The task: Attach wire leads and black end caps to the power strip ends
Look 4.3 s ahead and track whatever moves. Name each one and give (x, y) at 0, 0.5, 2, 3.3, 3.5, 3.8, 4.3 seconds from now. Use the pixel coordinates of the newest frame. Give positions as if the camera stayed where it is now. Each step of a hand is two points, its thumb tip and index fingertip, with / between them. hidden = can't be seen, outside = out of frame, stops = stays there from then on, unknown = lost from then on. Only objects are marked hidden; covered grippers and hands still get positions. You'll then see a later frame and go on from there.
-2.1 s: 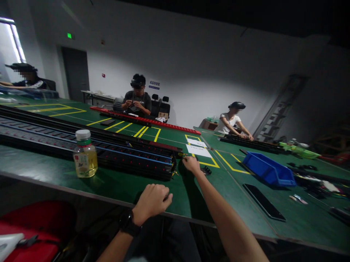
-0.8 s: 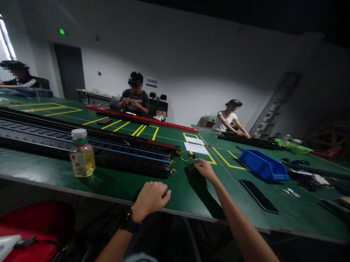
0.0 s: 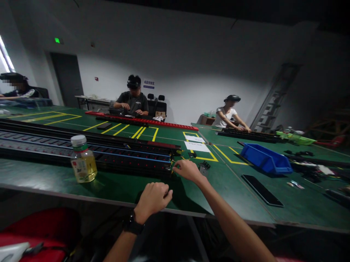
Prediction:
black plastic end cap: (203, 171) (203, 171) (195, 162) (202, 170) stops
right hand: (175, 168)/(175, 169) (171, 163)/(172, 165) (199, 159)/(202, 156) (166, 152)/(167, 149) stops

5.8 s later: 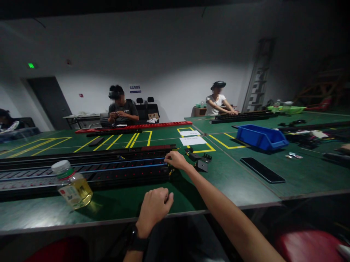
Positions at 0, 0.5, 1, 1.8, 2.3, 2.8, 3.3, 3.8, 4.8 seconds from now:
green-yellow wire lead: hidden hidden (173, 158) (180, 155) (183, 157) stops
small brass-colored terminal: hidden hidden hidden hidden hidden hidden (174, 167) (176, 171) (181, 179)
right hand: (166, 161)/(166, 161) (163, 160)/(163, 161) (176, 154)/(175, 155) (179, 160)/(178, 160) (176, 166)/(175, 164) (177, 166)/(175, 164) (177, 166)/(175, 165) (194, 159)/(193, 161) (188, 183)/(186, 174)

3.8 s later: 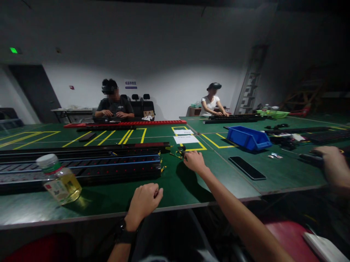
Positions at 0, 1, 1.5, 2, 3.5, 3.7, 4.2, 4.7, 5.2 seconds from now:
small brass-colored terminal: (168, 168) (172, 175) stops
left hand: (159, 189)/(155, 198) (160, 191)/(157, 199) (160, 190)/(156, 198) (157, 190)/(157, 191) (126, 199)/(119, 189) (136, 203)/(124, 188) (142, 193)/(125, 183) (139, 196)/(126, 185) (151, 197)/(150, 184)
right hand: (185, 157)/(185, 158) (178, 179)/(177, 171) (179, 181)/(177, 170) (174, 185)/(176, 171) unknown

